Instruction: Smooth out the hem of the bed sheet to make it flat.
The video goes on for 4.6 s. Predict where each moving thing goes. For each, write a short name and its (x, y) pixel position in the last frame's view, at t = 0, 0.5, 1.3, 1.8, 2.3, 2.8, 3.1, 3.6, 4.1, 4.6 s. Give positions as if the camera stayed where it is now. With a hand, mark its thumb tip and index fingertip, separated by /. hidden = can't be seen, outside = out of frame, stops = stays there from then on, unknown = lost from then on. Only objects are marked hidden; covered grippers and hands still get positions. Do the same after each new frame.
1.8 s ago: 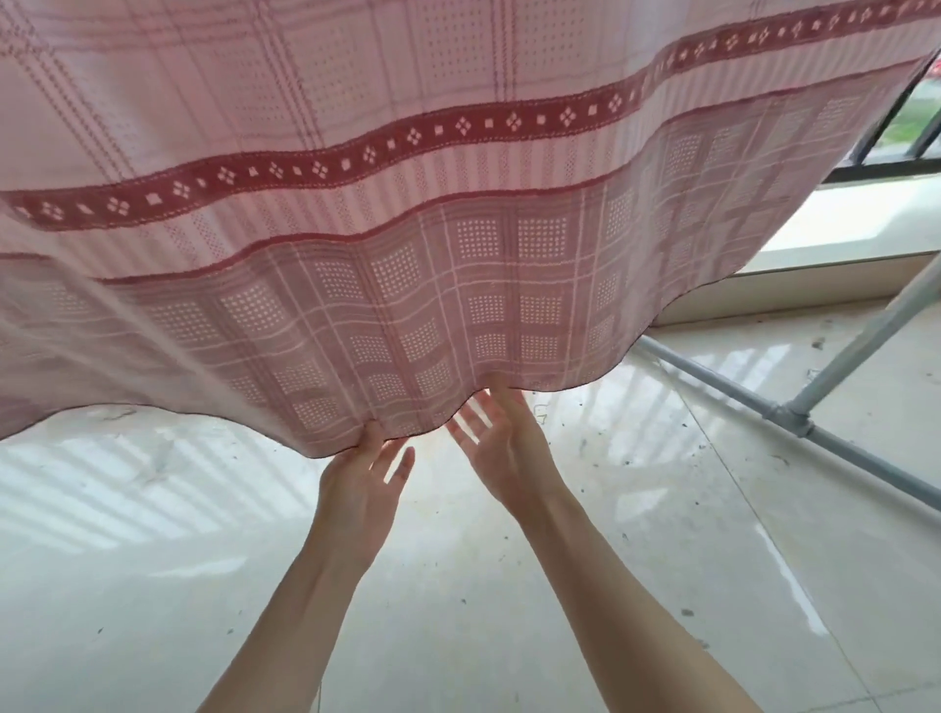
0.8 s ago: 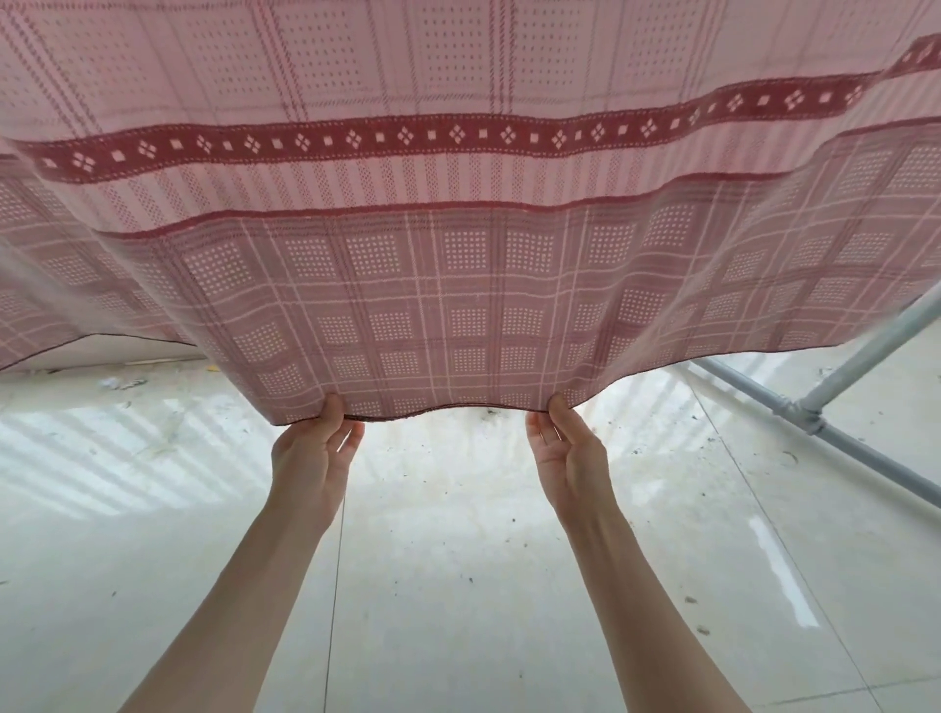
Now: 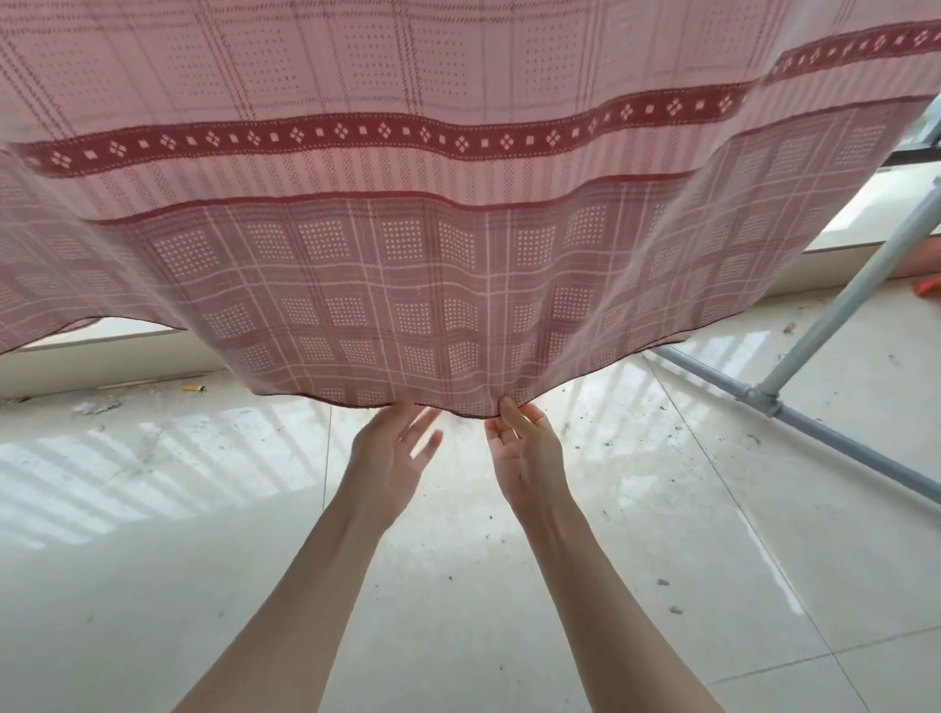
pink patterned bed sheet: (441, 184) (484, 184) (508, 180) (507, 183) (523, 174) (523, 167) (529, 175) (544, 183) (541, 184) (502, 179)
left hand: (415, 395)/(424, 393) (449, 398)/(449, 401) (449, 382)/(448, 383) (439, 369)/(435, 369) (455, 366)/(450, 370) (435, 357)/(439, 357) (428, 361)/(435, 361) (433, 366)/(439, 361) (443, 361)/(456, 360) (458, 359)/(456, 355)
right hand: (494, 404)/(510, 401) (644, 333)/(613, 314) (773, 332)/(764, 328) (759, 359)/(757, 351) (788, 351)/(783, 343) (783, 347)/(782, 343) (784, 356)/(789, 348) (803, 374)/(809, 370) (798, 364)/(812, 357) (768, 327)/(772, 322)

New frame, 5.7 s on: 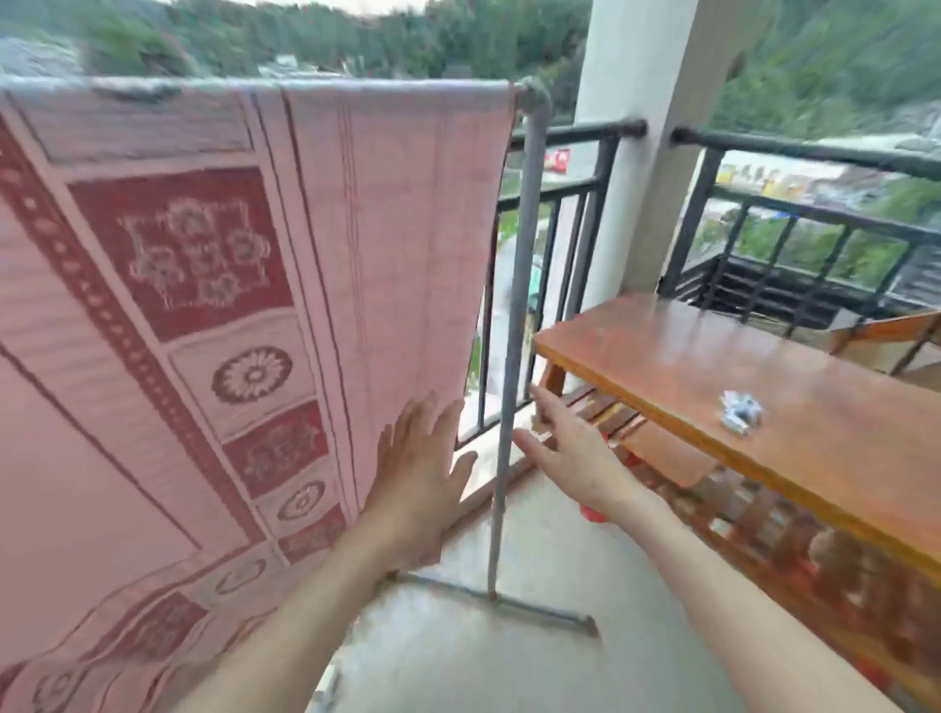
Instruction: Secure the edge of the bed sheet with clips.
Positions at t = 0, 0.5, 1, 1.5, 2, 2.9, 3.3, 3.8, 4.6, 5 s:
pink patterned bed sheet: (235, 338) (235, 338) (250, 328) (196, 388) (282, 377) (418, 322) (460, 312) (473, 295) (394, 258) (572, 413)
left hand: (470, 444)/(457, 388) (537, 175)/(539, 113) (522, 108)/(514, 71) (517, 91)/(507, 74) (509, 92)/(519, 87) (521, 71)/(527, 69) (545, 79)/(551, 77) (551, 79)/(556, 77) (532, 155)/(548, 135) (521, 224)/(501, 199)
right hand: (512, 429)/(528, 380) (595, 200)/(591, 165) (542, 48)/(517, 52) (485, 73)/(497, 74) (476, 106)/(489, 92) (485, 73)/(496, 71) (511, 82)/(516, 83) (521, 81)/(529, 77) (511, 146)/(520, 140) (495, 221)/(472, 194)

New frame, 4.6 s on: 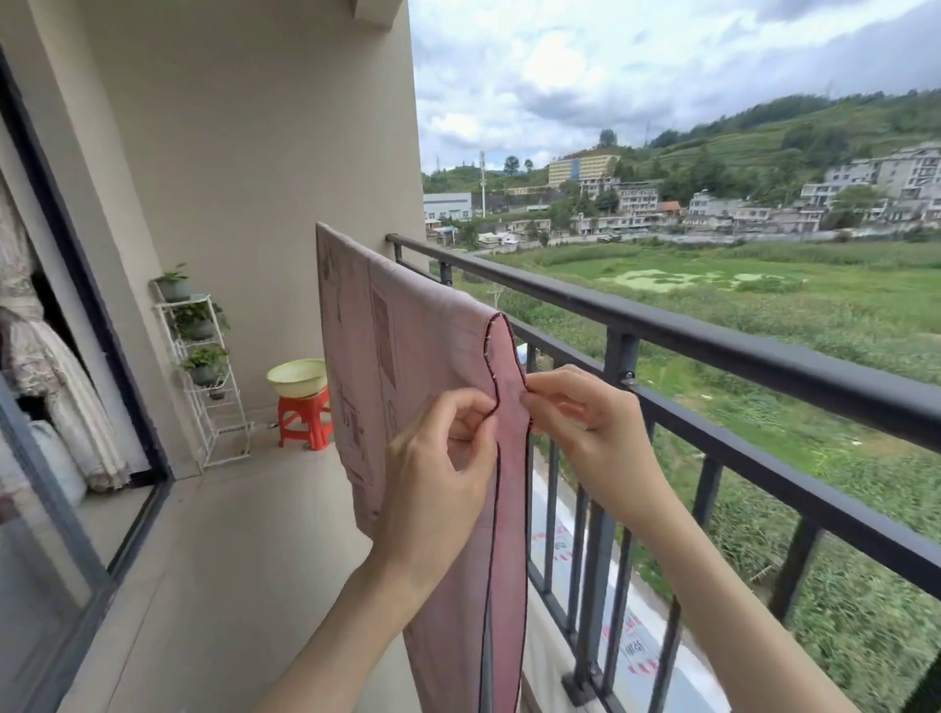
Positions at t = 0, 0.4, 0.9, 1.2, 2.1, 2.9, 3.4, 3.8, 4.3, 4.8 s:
pink patterned bed sheet: (412, 390) outside outside outside outside outside (396, 406) (398, 409) (397, 406) (402, 401)
white plastic clip: hidden hidden hidden hidden hidden outside (541, 512) (531, 527) (525, 527) (535, 580)
white plastic clip: hidden hidden hidden hidden hidden outside (557, 561) (550, 578) (546, 579) (578, 627)
left hand: (490, 419)/(501, 408) (587, 570)/(598, 498) outside unknown
right hand: (524, 395)/(507, 390) (603, 529)/(626, 466) outside unknown

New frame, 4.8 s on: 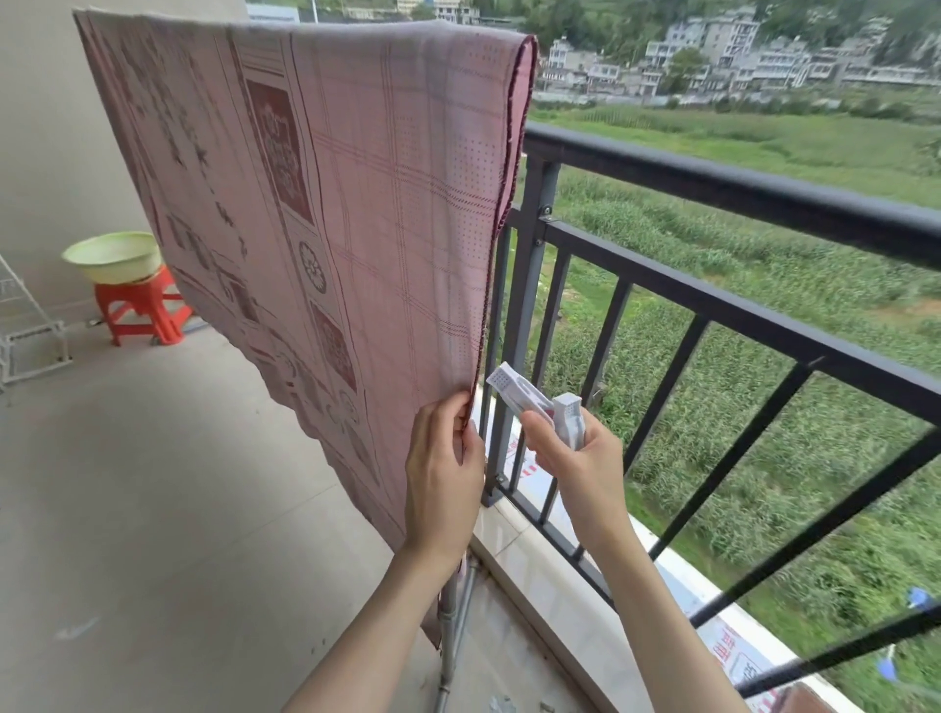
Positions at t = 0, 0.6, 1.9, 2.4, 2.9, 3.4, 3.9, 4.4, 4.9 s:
pink patterned bed sheet: (316, 243) (321, 247) (368, 328) (361, 341) (362, 348) (354, 328) (339, 321) (323, 322) (321, 319)
white plastic clip: (519, 393) (492, 398) (501, 401) stops
white plastic clip: (568, 420) (538, 418) (479, 513) (515, 500) (539, 489) (519, 512) (489, 554) (495, 566) (502, 577)
left hand: (464, 422)/(464, 390) (470, 433)/(483, 404) (459, 529)/(440, 527) (419, 551)/(421, 550) (375, 562)/(383, 553) (397, 575)/(405, 566) (448, 559)/(450, 560) (457, 546)/(456, 551) (457, 548)/(455, 556)
right hand: (523, 413)/(540, 437) (500, 409)/(546, 441) (471, 521)/(469, 516) (510, 510)/(507, 511) (545, 498)/(535, 490) (521, 524)/(514, 516) (475, 567)/(470, 570) (470, 574)/(472, 572) (489, 588)/(487, 569)

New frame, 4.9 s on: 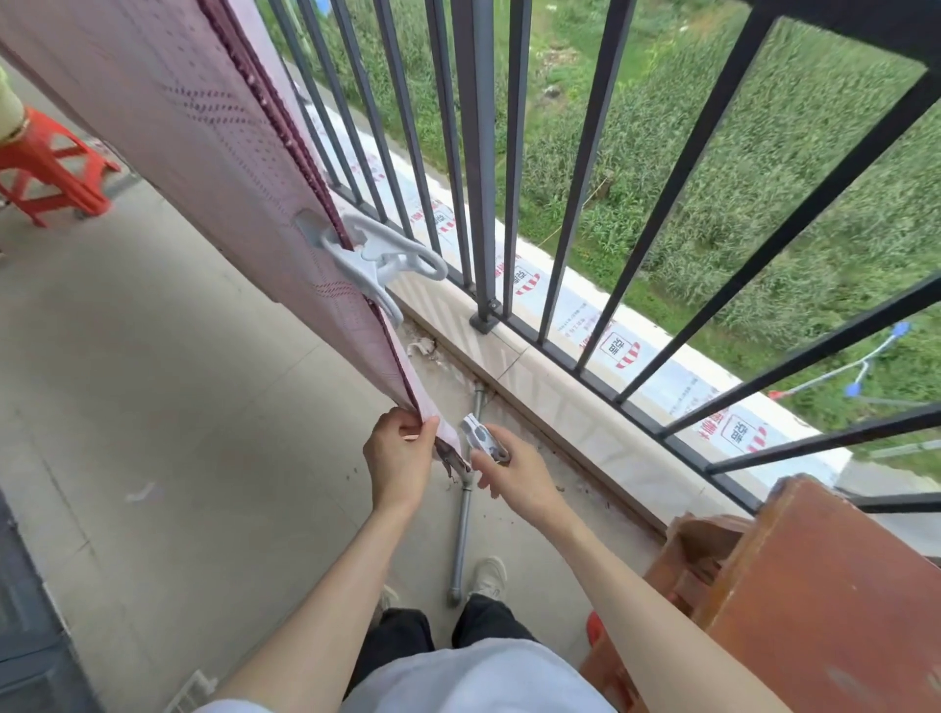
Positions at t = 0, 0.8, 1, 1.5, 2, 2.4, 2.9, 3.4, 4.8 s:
pink patterned bed sheet: (198, 147) (214, 158) (232, 150) (406, 411) stops
white plastic clip: (484, 440) (450, 436) (452, 440) (453, 457) (453, 457) (453, 457) (453, 457) (453, 457) hidden
white plastic clip: hidden hidden hidden outside outside outside outside (199, 484) outside
white plastic clip: hidden hidden hidden outside outside outside outside (266, 494) outside
left hand: (429, 418)/(426, 428) (435, 414)/(431, 447) (438, 416)/(438, 434) (450, 596)/(464, 545) outside outside outside (171, 480)/(155, 481) outside
right hand: (471, 452)/(468, 430) (439, 445)/(463, 438) (433, 447)/(462, 434) (515, 585)/(573, 548) outside outside outside (252, 520)/(225, 525) outside

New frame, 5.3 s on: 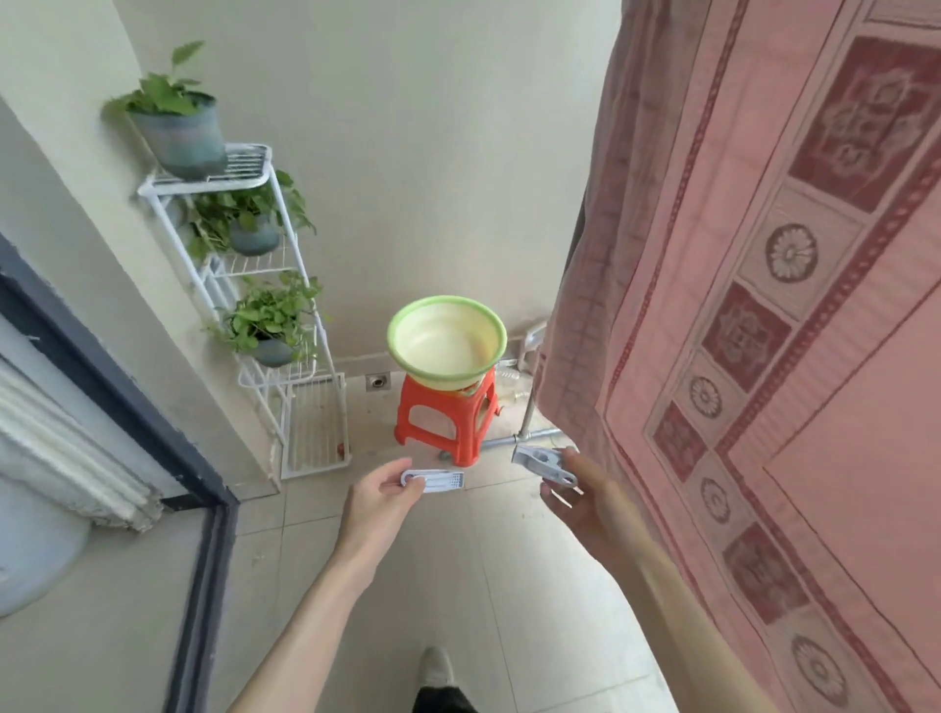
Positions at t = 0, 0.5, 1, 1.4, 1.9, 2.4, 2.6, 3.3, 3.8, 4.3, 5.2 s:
pink patterned bed sheet: (772, 323) (772, 323) (772, 323) (772, 323) (693, 115) (678, 107) (681, 114) (699, 131) (686, 125) (668, 106) (669, 100)
white plastic clip: (434, 479) (443, 282) (505, 222) (549, 207) (591, 204) (586, 186) (584, 189) (576, 197) (578, 177) (589, 155) (599, 138)
white plastic clip: (545, 466) (495, 289) (527, 254) (551, 237) (592, 218) (571, 206) (565, 209) (552, 215) (554, 196) (561, 175) (561, 161)
left hand: (421, 481)/(418, 457) (428, 271)/(432, 269) (489, 209)/(494, 211) (538, 196)/(543, 192) (608, 128)/(628, 122) (604, 127)/(603, 120) (608, 133)/(618, 126) (604, 151)/(617, 148) (605, 140)/(605, 143) (610, 115)/(603, 119) (604, 102)/(601, 116)
right hand: (558, 456)/(547, 454) (497, 275)/(491, 272) (522, 237)/(516, 232) (552, 197)/(546, 210) (593, 191)/(584, 192) (585, 166)/(583, 172) (575, 168)/(580, 178) (564, 183)/(563, 184) (566, 167)/(563, 166) (574, 145)/(572, 144) (579, 119)/(589, 130)

